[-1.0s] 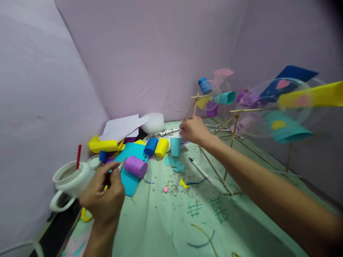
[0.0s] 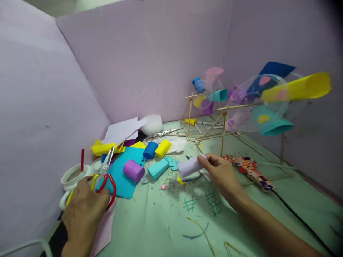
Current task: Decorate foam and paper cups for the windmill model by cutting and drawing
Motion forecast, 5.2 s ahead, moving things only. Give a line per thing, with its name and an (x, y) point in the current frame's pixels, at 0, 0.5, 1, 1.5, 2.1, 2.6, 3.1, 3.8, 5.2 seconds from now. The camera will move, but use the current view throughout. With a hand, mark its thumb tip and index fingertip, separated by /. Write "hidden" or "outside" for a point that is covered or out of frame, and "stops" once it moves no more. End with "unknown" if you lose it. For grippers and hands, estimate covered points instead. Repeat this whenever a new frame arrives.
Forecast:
red and yellow scissors: (104, 178) (155, 164) (151, 169) (156, 171) (161, 175) (160, 173) (158, 173) (155, 175) (162, 173)
lavender paper cup: (190, 167) (187, 166) (181, 172) (185, 176) (190, 181) (185, 190) (185, 185) (185, 179) (188, 181)
left hand: (102, 187)/(94, 178) (168, 158)/(160, 158) (168, 168)/(156, 161) unknown
right hand: (197, 157)/(199, 163) (197, 155)/(197, 164) (186, 183)/(183, 188) (193, 179)/(193, 156) (183, 182)/(182, 170) (182, 189)/(180, 173) (185, 207)/(182, 158) (187, 183)/(185, 174) (191, 187)/(184, 160)

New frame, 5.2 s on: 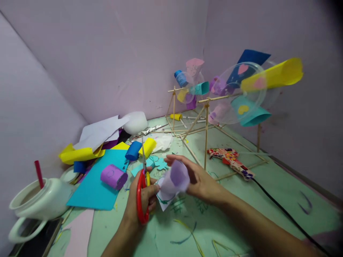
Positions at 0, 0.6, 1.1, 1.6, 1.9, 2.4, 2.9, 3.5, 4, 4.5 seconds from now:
red and yellow scissors: (144, 177) (142, 184) (147, 185) (155, 188) (154, 188) (151, 187) (153, 187) stops
lavender paper cup: (174, 182) (185, 183) (187, 185) (189, 186) (187, 185) (180, 182) (194, 173) (185, 185) (164, 177) (189, 178)
left hand: (160, 182)/(150, 169) (155, 177)/(149, 173) (151, 186)/(152, 166) (156, 188)/(163, 171) (153, 193)/(161, 174) (150, 191)/(158, 176) (150, 193)/(157, 175) (150, 197)/(160, 174) unknown
right hand: (175, 190)/(167, 160) (174, 168)/(175, 170) unknown

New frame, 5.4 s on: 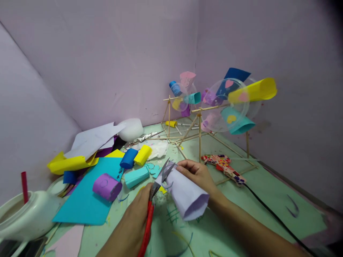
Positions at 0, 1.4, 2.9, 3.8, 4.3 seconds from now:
lavender paper cup: (186, 193) (183, 193) (177, 182) (182, 194) (188, 189)

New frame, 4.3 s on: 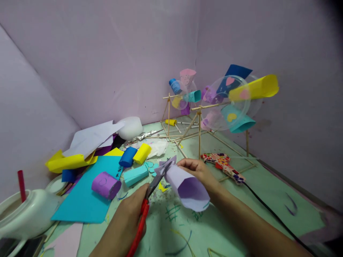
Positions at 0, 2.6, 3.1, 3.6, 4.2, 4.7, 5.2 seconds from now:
red and yellow scissors: (147, 198) hidden hidden (73, 249) (141, 179) (149, 184) (157, 187)
lavender paper cup: (186, 187) (179, 205) (180, 204) (182, 197) (179, 191) (189, 179) (189, 182)
right hand: (175, 169)/(175, 171) (169, 177)/(170, 178) (169, 178)/(170, 178) (175, 173)/(172, 174) (170, 176)/(170, 175) (178, 165)/(179, 164) (178, 164)/(177, 164)

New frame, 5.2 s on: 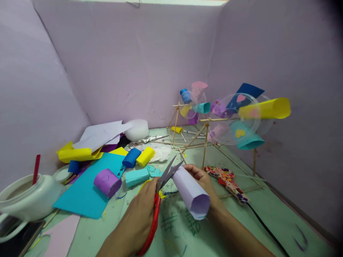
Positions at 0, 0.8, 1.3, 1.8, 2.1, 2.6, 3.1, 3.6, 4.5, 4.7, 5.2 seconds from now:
red and yellow scissors: (158, 191) (154, 195) (148, 199) (149, 200) (145, 196) (148, 196) (145, 197) (135, 188) (145, 195) stops
lavender paper cup: (191, 191) (190, 195) (189, 200) (189, 193) (180, 177) (185, 180) (186, 183) (186, 179) (176, 194) stops
left hand: (157, 201)/(163, 177) (159, 202)/(165, 189) (152, 204)/(159, 193) (151, 207)/(158, 194) (147, 201)/(154, 187) (149, 198)/(155, 177) (149, 199)/(155, 181) (138, 190)/(139, 173) (143, 200)/(150, 178) (143, 200)/(151, 178) (143, 198)/(152, 184)
right hand: (181, 172)/(180, 171) (181, 171)/(181, 172) (181, 175)/(180, 175) (186, 168)/(179, 168) (192, 200)/(178, 155) (184, 197)/(176, 159) (180, 199)/(176, 158) (182, 195)/(176, 158) (169, 209)/(168, 163) (168, 212)/(167, 164) (173, 207)/(169, 162)

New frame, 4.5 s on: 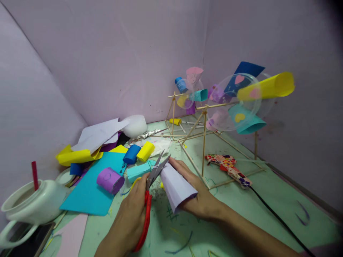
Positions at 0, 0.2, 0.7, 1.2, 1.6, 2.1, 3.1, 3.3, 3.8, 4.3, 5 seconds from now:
red and yellow scissors: (147, 190) (147, 190) (145, 190) (136, 189) (136, 187) (131, 186) (149, 190) (149, 190) (149, 191) (147, 192) (135, 191)
lavender paper cup: (177, 186) (177, 186) (178, 184) (169, 211) (170, 213) (163, 204) (180, 172) (178, 178) (176, 180) (177, 180) (171, 202)
left hand: (146, 195)/(151, 173) (146, 194)/(152, 173) (145, 193)/(153, 178) (153, 185)/(147, 178) (157, 187)/(146, 177) (152, 184)/(140, 176) (154, 195)/(152, 172) (153, 196)/(152, 173) (148, 195)/(154, 173) (148, 200)/(157, 173) (153, 187)/(146, 180)
right hand: (171, 201)/(166, 156) (171, 204)/(165, 157) (175, 199)/(167, 156) (172, 226)/(158, 170) (172, 225)/(159, 168) (171, 227)/(163, 163) (186, 188)/(175, 153) (182, 198)/(172, 157) (181, 202)/(169, 158) (183, 199)/(169, 156) (181, 226)/(162, 167)

